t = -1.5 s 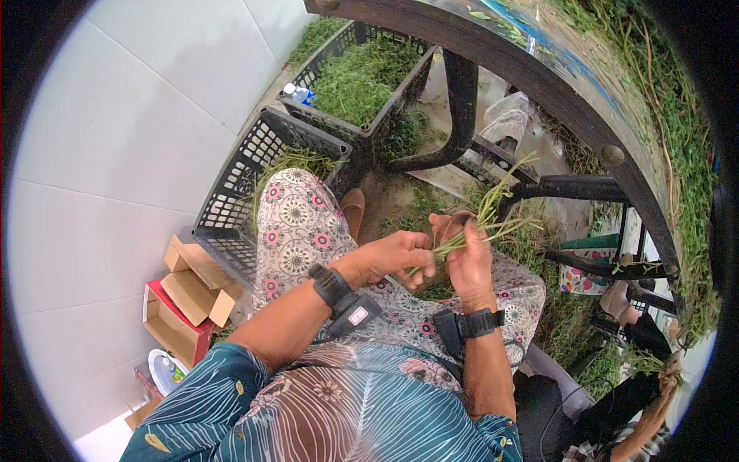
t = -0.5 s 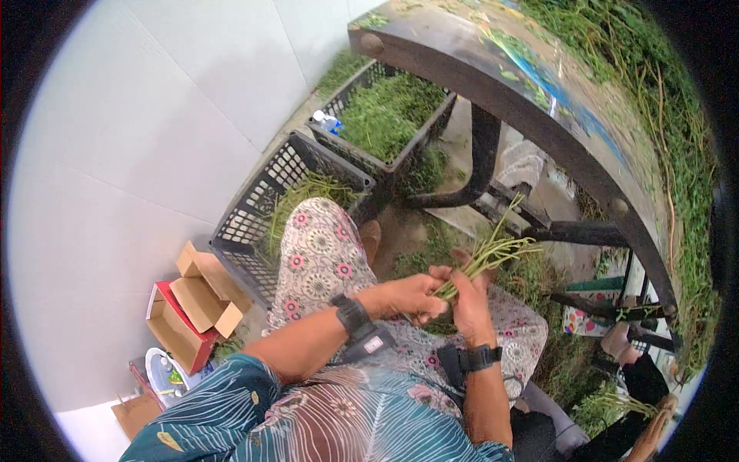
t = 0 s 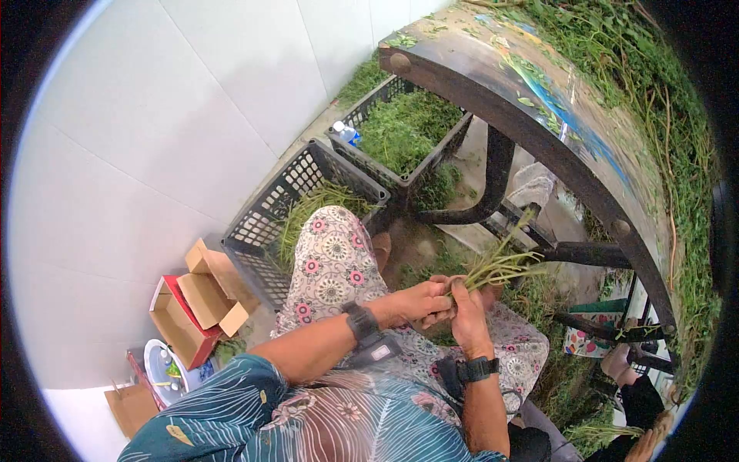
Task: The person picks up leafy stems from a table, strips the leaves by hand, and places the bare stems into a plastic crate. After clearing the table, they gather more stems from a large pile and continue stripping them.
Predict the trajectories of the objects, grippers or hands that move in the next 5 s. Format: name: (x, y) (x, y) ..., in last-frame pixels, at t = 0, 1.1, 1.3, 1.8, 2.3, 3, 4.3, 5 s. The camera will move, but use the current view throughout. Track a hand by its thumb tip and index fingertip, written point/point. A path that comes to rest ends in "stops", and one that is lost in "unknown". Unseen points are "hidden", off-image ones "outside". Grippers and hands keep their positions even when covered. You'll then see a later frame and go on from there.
brownish woody stem: (672, 208) (672, 208) (672, 208) (672, 208) (672, 208) (672, 208) (677, 179) (681, 196)
left hand: (453, 305)/(451, 314) (283, 184)/(298, 193) (288, 178)/(304, 174) (320, 194)/(335, 194) (455, 161)/(466, 175) (465, 196)/(471, 207) (431, 217)/(439, 226) (444, 243)/(452, 252)
right hand: (459, 279)/(438, 281) (474, 290)/(468, 289) (488, 287)/(482, 284) (482, 285)/(480, 276) (619, 293)/(611, 279) (699, 186)/(691, 186) (694, 153)/(686, 153) (687, 220)/(680, 226)

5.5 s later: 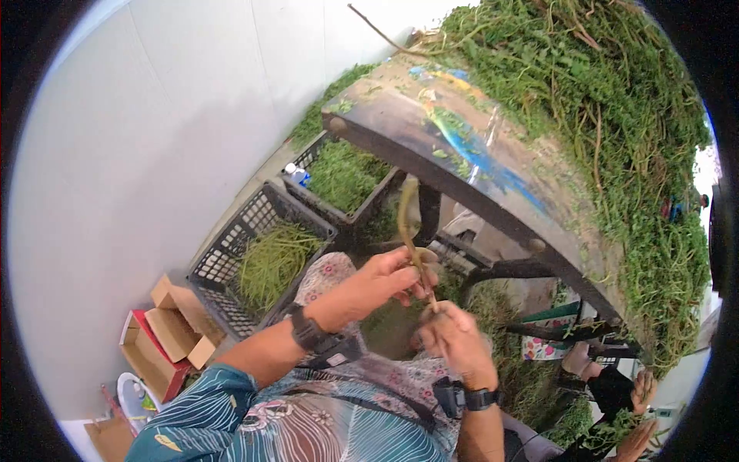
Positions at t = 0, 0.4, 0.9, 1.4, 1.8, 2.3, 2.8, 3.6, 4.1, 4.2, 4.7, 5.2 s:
brownish woody stem: (416, 256) (403, 276) (401, 287) (420, 329) (396, 296) (350, 257) (277, 247) (274, 255) hidden hidden hidden hidden
left hand: (419, 270)/(431, 266) (414, 288)/(422, 285) (418, 296)/(423, 294) (424, 324)/(430, 317) (405, 277)/(416, 284) (348, 253)/(364, 252) (275, 241)/(281, 240) (270, 247)/(278, 249) (273, 225)/(288, 226) (295, 208)/(310, 210) (454, 160)/(461, 163) (468, 113)/(474, 105)
right hand: (435, 317)/(424, 316) (414, 313)/(406, 311) (416, 315)/(417, 309) (413, 311)/(412, 306) (398, 331)/(389, 328) (476, 325)/(468, 314) (545, 356)/(543, 348) (499, 354)/(496, 351) (493, 347)/(492, 336) (508, 340)/(506, 328) (615, 282)/(606, 276) (633, 123)/(625, 125)

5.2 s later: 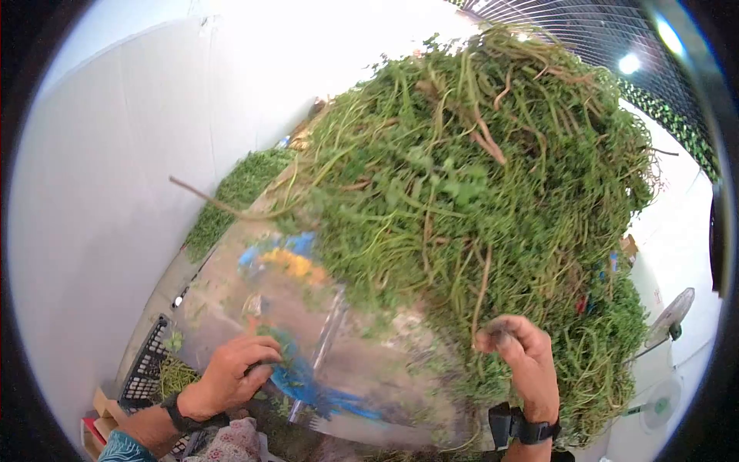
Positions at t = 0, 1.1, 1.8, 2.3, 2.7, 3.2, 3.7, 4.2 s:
large bunch of leafy stems: (520, 72) (494, 53) (503, 56) (513, 89) (461, 191) (408, 255) (425, 258) (433, 264)
left hand: (271, 368)/(276, 360) (277, 373)/(279, 366) (281, 366)/(284, 360) (281, 370)/(284, 364) (281, 377)/(283, 370) stops
right hand: (504, 336)/(493, 332) (556, 90)/(567, 72) (559, 103)/(563, 99) (578, 180)/(580, 166) (507, 352)/(511, 327) (482, 402)/(484, 373) (516, 329)/(520, 315) (514, 366)/(518, 352)

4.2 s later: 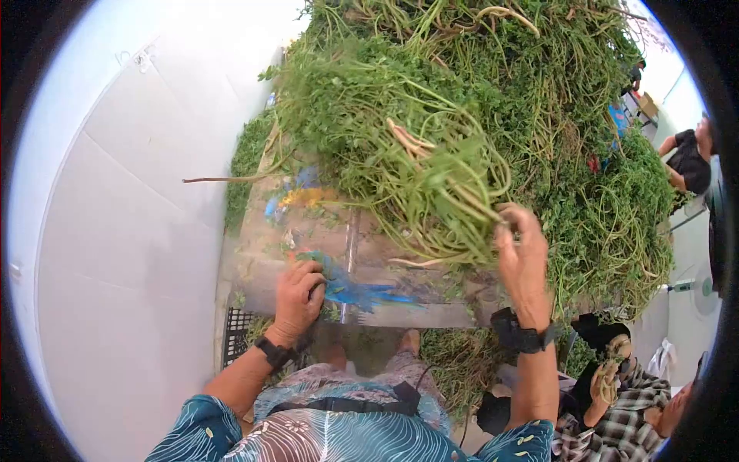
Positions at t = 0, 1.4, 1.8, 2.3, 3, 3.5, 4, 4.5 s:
large bunch of leafy stems: (410, 156) (426, 165) stops
branched green leafy stem: (433, 243) (383, 239) (350, 263) (377, 263) (411, 268) (402, 221) (382, 204) (421, 263)
left hand: (321, 285)/(320, 281) (321, 287)/(320, 282) (322, 291)/(321, 281) (345, 302)/(352, 278) (401, 309)/(413, 294) (386, 232)/(394, 230) (366, 222)/(371, 215) (403, 308)/(414, 302)
right hand: (499, 229)/(502, 215) (407, 295)/(409, 272) (383, 306)/(381, 282) (430, 288)/(424, 267) (438, 318)/(446, 294) (471, 289)/(469, 277) (529, 267)/(535, 254) (468, 294)/(473, 263)

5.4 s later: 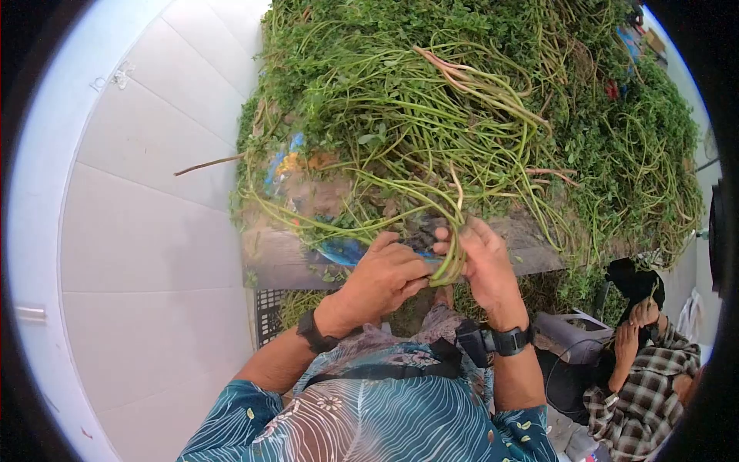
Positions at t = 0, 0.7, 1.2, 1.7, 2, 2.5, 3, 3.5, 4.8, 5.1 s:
branched green leafy stem: (433, 214) (414, 210) (405, 209) (436, 204) (473, 157) (551, 52) (338, 173) (364, 230) (381, 226) (379, 222)
left hand: (419, 285)/(428, 271) (425, 268)/(431, 259) (447, 257)/(445, 254) (439, 260)/(438, 260) (443, 257)/(441, 256) (439, 271)/(441, 265) (449, 288)/(452, 275) (421, 298)/(430, 285) (376, 233)/(374, 220) (378, 232)/(376, 220)
right hand: (462, 227)/(450, 230) (432, 253)/(428, 243) (426, 261)/(425, 251) (453, 230)/(447, 226) (512, 180)/(506, 159) (633, 127)/(611, 97) (402, 200)/(392, 180) (425, 235)/(429, 224) (448, 353)/(449, 352) (465, 389)/(467, 392)

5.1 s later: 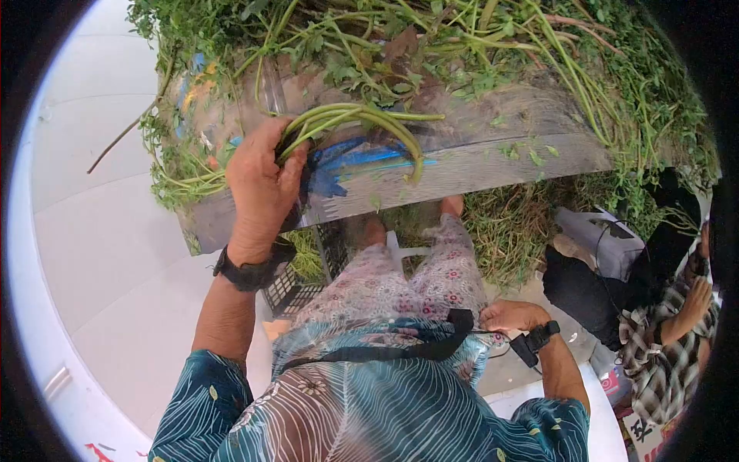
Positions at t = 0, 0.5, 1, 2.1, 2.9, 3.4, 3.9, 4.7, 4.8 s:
branched green leafy stem: (300, 125) (296, 123) (288, 123) (289, 131) (173, 359) (302, 323) (374, 271) (400, 281) (386, 274)
left hand: (304, 141)/(294, 123) (297, 141)/(289, 123) (290, 141)/(283, 124) (281, 152)/(265, 128) (143, 400)/(121, 392) (307, 326)/(318, 310) (380, 277)/(383, 268) (405, 289)/(407, 286) (397, 286)/(402, 277)
right hand: (483, 328)/(486, 329) (421, 292)/(419, 279) (339, 318)/(336, 318) (374, 308)/(376, 313) (419, 258)/(412, 245) (475, 251)/(469, 243) (401, 293)/(402, 263) (472, 228)/(465, 219) (479, 216)/(474, 207)

